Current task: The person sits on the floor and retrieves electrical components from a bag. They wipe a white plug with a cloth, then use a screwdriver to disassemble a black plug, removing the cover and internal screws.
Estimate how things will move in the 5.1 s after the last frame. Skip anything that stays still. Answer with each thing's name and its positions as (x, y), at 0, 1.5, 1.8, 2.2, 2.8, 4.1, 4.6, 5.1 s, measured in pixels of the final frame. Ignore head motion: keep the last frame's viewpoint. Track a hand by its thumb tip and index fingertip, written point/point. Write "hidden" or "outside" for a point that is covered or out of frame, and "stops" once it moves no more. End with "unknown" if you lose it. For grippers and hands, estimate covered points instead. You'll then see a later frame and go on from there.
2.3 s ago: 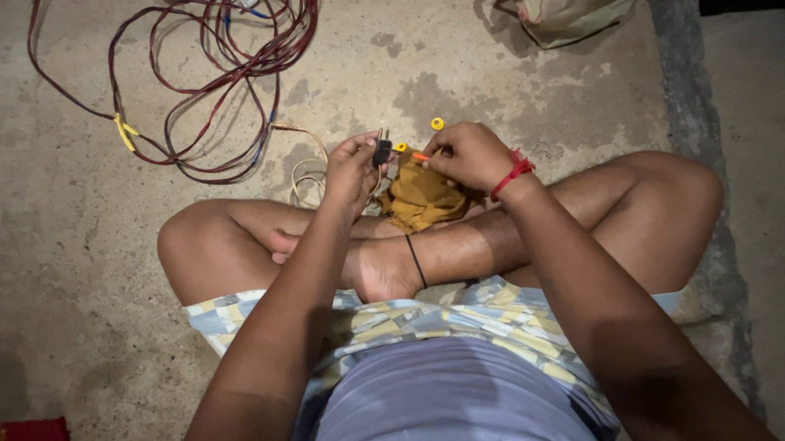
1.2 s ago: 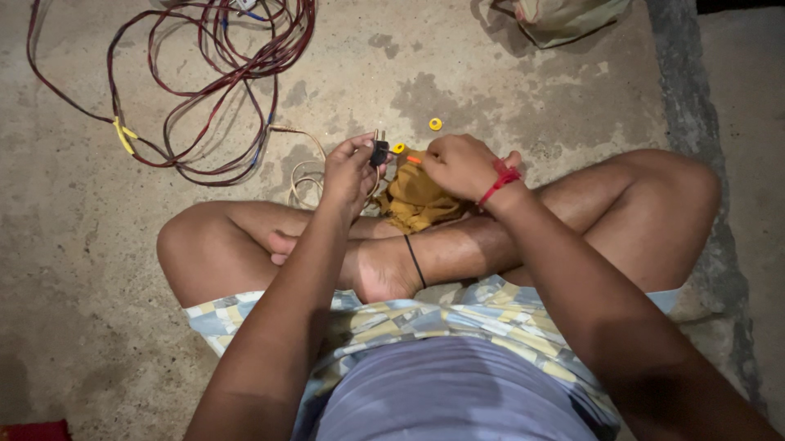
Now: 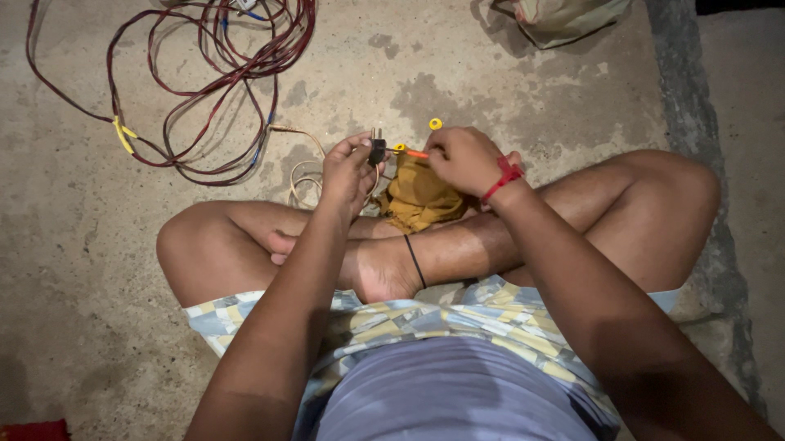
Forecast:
orange and black screwdriver: (417, 153) (399, 138) (399, 136) (401, 135) (406, 130) (423, 124) (436, 115) (434, 115)
black plug casing half: (380, 151) (398, 151) (398, 150) (398, 151) (390, 148) (405, 146) (416, 134) (415, 136)
black plug casing half: (374, 151) (393, 152) (394, 150) (394, 151) (384, 151) (385, 153) (371, 143) (373, 138)
plug pin insert with white cord: (377, 137) (392, 142) (391, 141) (391, 142) (384, 140) (381, 144) (368, 136) (369, 132)
left hand: (368, 143)/(369, 135) (385, 148)/(387, 140) (385, 148)/(386, 141) (385, 148)/(387, 140) (374, 144)/(381, 135) (373, 147)/(380, 136) (363, 137)/(367, 129) (372, 142)/(366, 125)
right hand: (432, 153)/(429, 150) (389, 164)/(398, 139) (390, 163)/(397, 141) (391, 162)/(397, 140) (395, 158)/(399, 135) (414, 148)/(407, 130) (424, 136)/(419, 121) (423, 136)/(419, 123)

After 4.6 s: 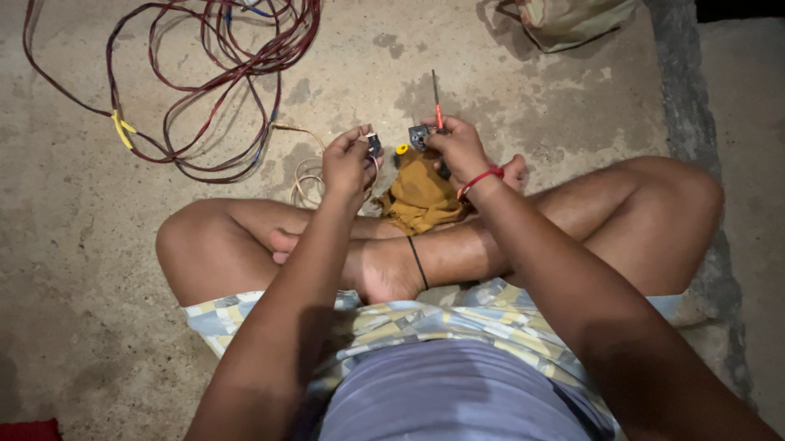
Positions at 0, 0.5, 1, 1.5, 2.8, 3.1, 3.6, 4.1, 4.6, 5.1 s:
orange and black screwdriver: (439, 118) (437, 118) (436, 116) (419, 104) (389, 134) (391, 137) (396, 135) (399, 115) stops
black plug casing half: (418, 136) (417, 137) (416, 136) (403, 129) hidden (400, 130) stops
black plug casing half: (373, 145) (374, 139) (377, 138) (379, 138) (371, 135) (375, 137) (378, 138) (386, 144) stops
plug pin insert with white cord: (370, 137) (371, 133) (373, 131) (376, 132) (367, 130) (371, 132) (376, 132) (386, 137) (389, 141) (391, 144)
left hand: (365, 138)/(369, 130) (373, 143)/(368, 126) (361, 152)/(356, 128) (362, 148)/(359, 134) (372, 145)/(367, 140) (372, 143)/(368, 133) (370, 142)/(368, 129) (378, 142)/(379, 134) (378, 143)/(379, 134) (379, 144)/(390, 137)
right hand: (426, 138)/(422, 123) (426, 139)/(422, 125) (424, 137)/(420, 124) (408, 119)/(408, 117) (389, 153)/(396, 157) (392, 155)/(395, 160) (394, 149)/(402, 154) (389, 130)/(391, 130) (391, 133)/(389, 125) (394, 137)/(394, 137)

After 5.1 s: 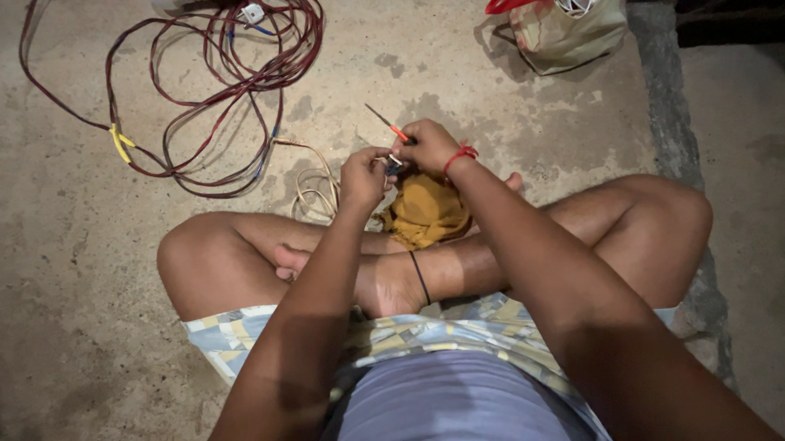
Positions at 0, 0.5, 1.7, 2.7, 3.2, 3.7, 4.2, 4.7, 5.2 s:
orange and black screwdriver: (400, 134) (413, 129) (425, 145) (420, 159) (451, 142) (467, 159) (486, 187) (504, 205) (533, 204)
black plug casing half: (392, 167) (393, 152) (391, 133) stops
plug pin insert with white cord: (395, 160) (401, 154) (402, 175) (398, 185) (417, 159) (429, 190) (433, 211) (433, 246) (398, 247)
left hand: (383, 160)/(393, 154) (374, 157)/(383, 149) (401, 183)/(397, 163) (394, 187)/(391, 180) (395, 173)/(399, 160) (415, 202)/(426, 176) (426, 239)/(419, 219) (445, 282)/(425, 215) (408, 265)/(397, 227)
right hand: (397, 153)/(398, 153) (406, 148)/(407, 147) (416, 167)/(410, 162) (411, 177)/(407, 168) (436, 152)/(425, 152) (454, 182)/(445, 177) (460, 217)/(443, 199) (462, 232)/(452, 219) (511, 232)/(465, 216)

